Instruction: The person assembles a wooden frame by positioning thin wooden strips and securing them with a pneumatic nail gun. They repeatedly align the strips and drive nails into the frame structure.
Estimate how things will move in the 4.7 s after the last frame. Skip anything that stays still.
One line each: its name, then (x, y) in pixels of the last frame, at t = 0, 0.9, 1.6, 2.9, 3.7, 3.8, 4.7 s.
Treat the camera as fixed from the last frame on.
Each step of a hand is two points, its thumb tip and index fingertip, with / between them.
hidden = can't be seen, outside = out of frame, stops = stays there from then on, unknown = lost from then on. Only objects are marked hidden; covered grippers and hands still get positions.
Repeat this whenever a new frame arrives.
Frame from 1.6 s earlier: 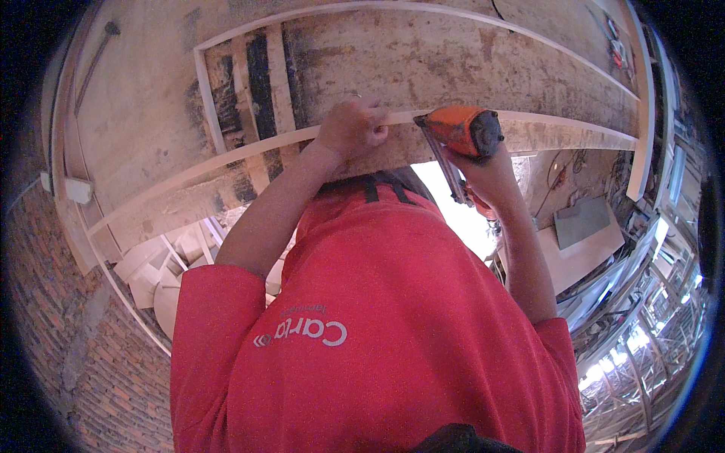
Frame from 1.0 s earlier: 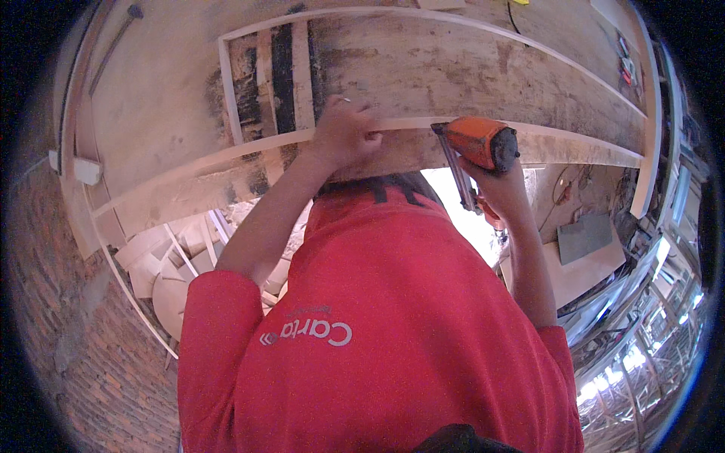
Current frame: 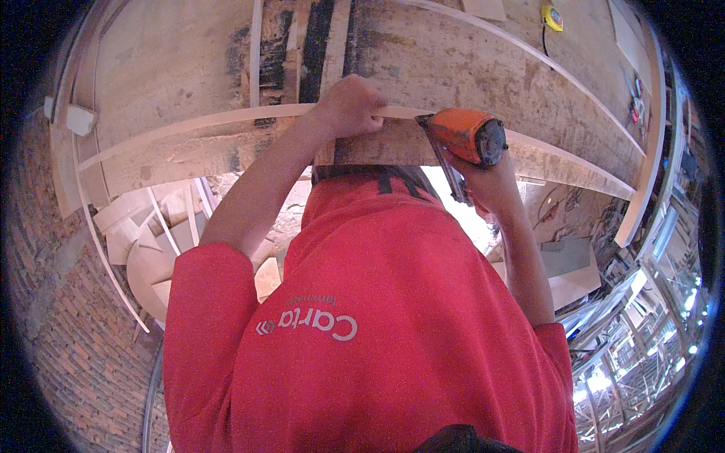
orange pneumatic nail gun: (463, 136) (448, 131) (509, 188) (428, 147) (416, 125) (415, 125) (407, 125)
long thin wooden strip: (402, 112) (399, 113) (423, 106) (395, 102) (386, 110) stops
left hand: (374, 118)/(370, 109) (372, 118)/(367, 110) (397, 122)/(399, 108) (346, 112)/(341, 106) stops
right hand: (445, 156)/(454, 134) (437, 147)/(443, 132) (489, 192)/(504, 184) (409, 163)/(423, 146) (400, 142)/(412, 136) (402, 143)/(413, 133) (398, 144)/(405, 130)

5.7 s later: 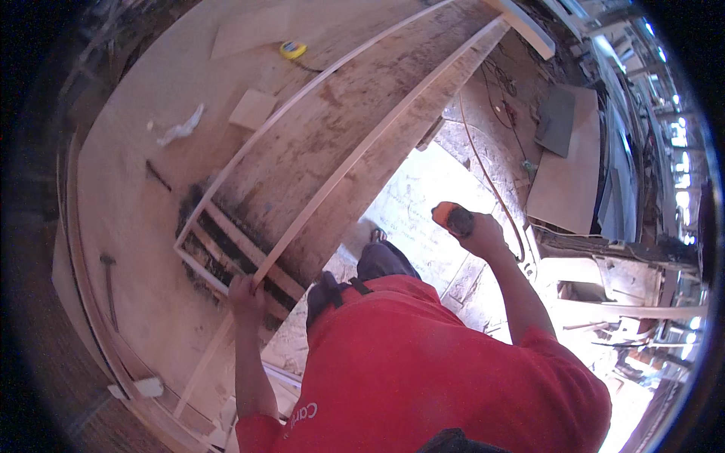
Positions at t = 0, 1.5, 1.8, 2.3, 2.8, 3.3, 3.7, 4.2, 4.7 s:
orange pneumatic nail gun: (452, 219) (611, 224) (632, 239) (646, 268) (645, 260) (638, 257) (638, 252) (628, 218) (626, 225)
orange air hose: (487, 176) (487, 176) (487, 176) (503, 173) (535, 171) (554, 189) (584, 166) (545, 180) (561, 192)
long thin wooden strip: (328, 187) (233, 98) stops
left hand: (259, 287)/(254, 280) (496, 179)/(476, 185) (526, 158)/(508, 181) (513, 147)/(512, 147) (557, 159)/(556, 158) (560, 156)/(559, 156) (598, 152)/(598, 150) (570, 180)/(571, 185) (585, 208)/(583, 213)
right hand: (449, 231)/(462, 223) (621, 229)/(620, 223) (640, 249)/(639, 242) (649, 256)/(648, 259) (644, 243)/(642, 247) (642, 250)/(641, 253) (637, 239)/(637, 242) (626, 212)/(626, 213) (624, 221)/(625, 221)

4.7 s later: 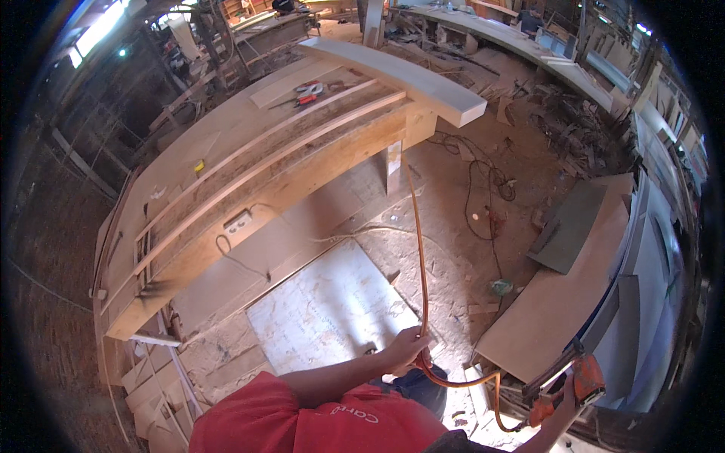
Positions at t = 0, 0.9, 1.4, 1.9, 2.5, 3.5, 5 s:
orange pneumatic nail gun: (572, 383) (571, 448) outside (214, 330) (154, 247) (147, 248) (153, 253)
orange air hose: (425, 311) (451, 390) (359, 356) (416, 306) stops
long thin wooden strip: (221, 195) (221, 195) (221, 195) (221, 195) (221, 195) (165, 254) (159, 263)
left hand: (431, 338)/(429, 346) (452, 435)/(449, 441) (352, 377)/(353, 380) (240, 392)/(239, 395) (185, 374)/(184, 375) (157, 268)/(158, 265) (155, 271)/(156, 271)
right hand: (564, 374)/(573, 373) (568, 442)/(575, 441) outside (213, 340)/(221, 332) (153, 252)/(158, 251) (144, 254)/(150, 255) (150, 261)/(155, 256)

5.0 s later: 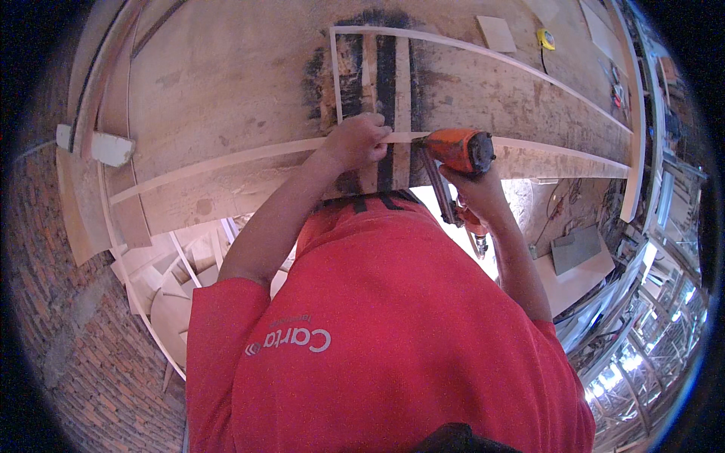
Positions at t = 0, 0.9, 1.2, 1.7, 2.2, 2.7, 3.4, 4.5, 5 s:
orange pneumatic nail gun: (455, 152) (451, 155) (448, 150) (462, 157) (454, 162) (468, 155) (442, 153) (435, 144) (428, 145)
long thin wooden strip: (406, 137) (405, 141) (404, 135) (391, 128) (395, 126) (410, 127) (406, 126) stops
left hand: (382, 145)/(377, 139) (382, 150)/(378, 144) (381, 149)/(385, 134) (339, 147)/(343, 131) (346, 145)/(345, 137) (363, 142)/(362, 127) (374, 146)/(373, 133) stops
right hand: (442, 170)/(449, 156) (436, 172)/(439, 152) (434, 172)/(440, 152) (443, 169)/(455, 152) (434, 176)/(447, 155) (446, 166)/(457, 155) (425, 169)/(435, 159) (416, 163)/(427, 151) (412, 170)/(419, 151)

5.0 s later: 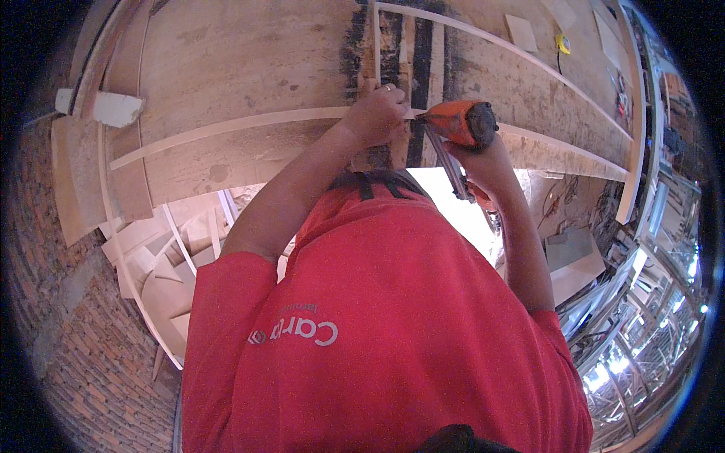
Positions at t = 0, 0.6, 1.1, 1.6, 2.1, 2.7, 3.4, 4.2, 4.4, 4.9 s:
orange pneumatic nail gun: (460, 125) (470, 132) (472, 135) (454, 127) (438, 117) (430, 117) (434, 110) (424, 101) (467, 104) (450, 115)
long thin wooden strip: (415, 113) (407, 110) (409, 109) (398, 109) (384, 109) (382, 109) (385, 110) (380, 109) (407, 110) (397, 109)
left hand: (400, 126)/(399, 114) (370, 120)/(374, 104) (379, 118)/(379, 108) (380, 118)/(381, 108) (379, 125)/(396, 80) (383, 126)/(397, 75) (388, 127)/(399, 72) (381, 126)/(383, 64) (382, 121)/(386, 72) (380, 117)/(381, 109)
right hand: (444, 146)/(449, 130) (451, 144)/(458, 128) (454, 150)/(462, 135) (437, 146)/(444, 129) (422, 140)/(428, 125) (421, 144)/(425, 125) (420, 132)/(424, 106) (416, 126)/(418, 101) (445, 119)/(452, 103) (434, 136)/(442, 114)

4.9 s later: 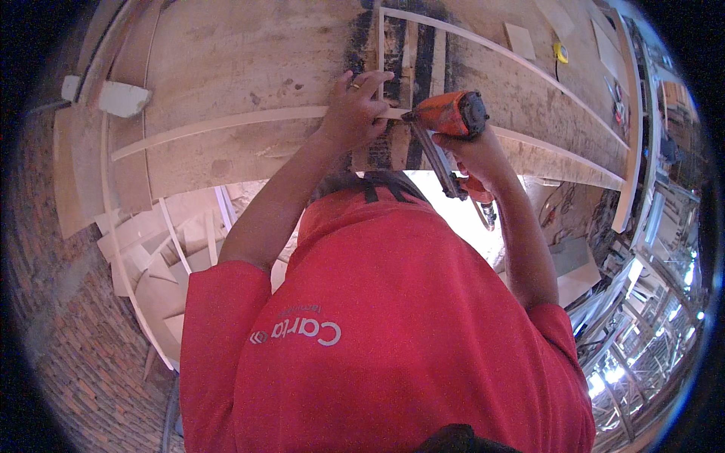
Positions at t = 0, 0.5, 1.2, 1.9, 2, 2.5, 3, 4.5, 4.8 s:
orange pneumatic nail gun: (449, 118) (439, 116) (459, 189) (507, 236) (511, 233) (545, 203) (568, 145) (575, 142) (575, 142)
long thin wooden strip: (397, 113) (396, 114) (457, 120) (506, 129) stops
left hand: (381, 119)/(382, 111) (382, 122)/(379, 115) (370, 125)/(380, 95) (413, 190)/(409, 184) (397, 200)/(392, 194) (334, 221)/(329, 215) (366, 199)/(358, 195) (395, 226)/(387, 227) (403, 217)/(401, 218)
right hand: (433, 138)/(441, 116) (430, 139)/(435, 116) (444, 209)/(457, 200) (499, 242)/(500, 233) (503, 242)/(505, 233) (538, 223)/(543, 209) (568, 162)/(572, 143) (552, 177)/(562, 162) (560, 178)/(569, 169)

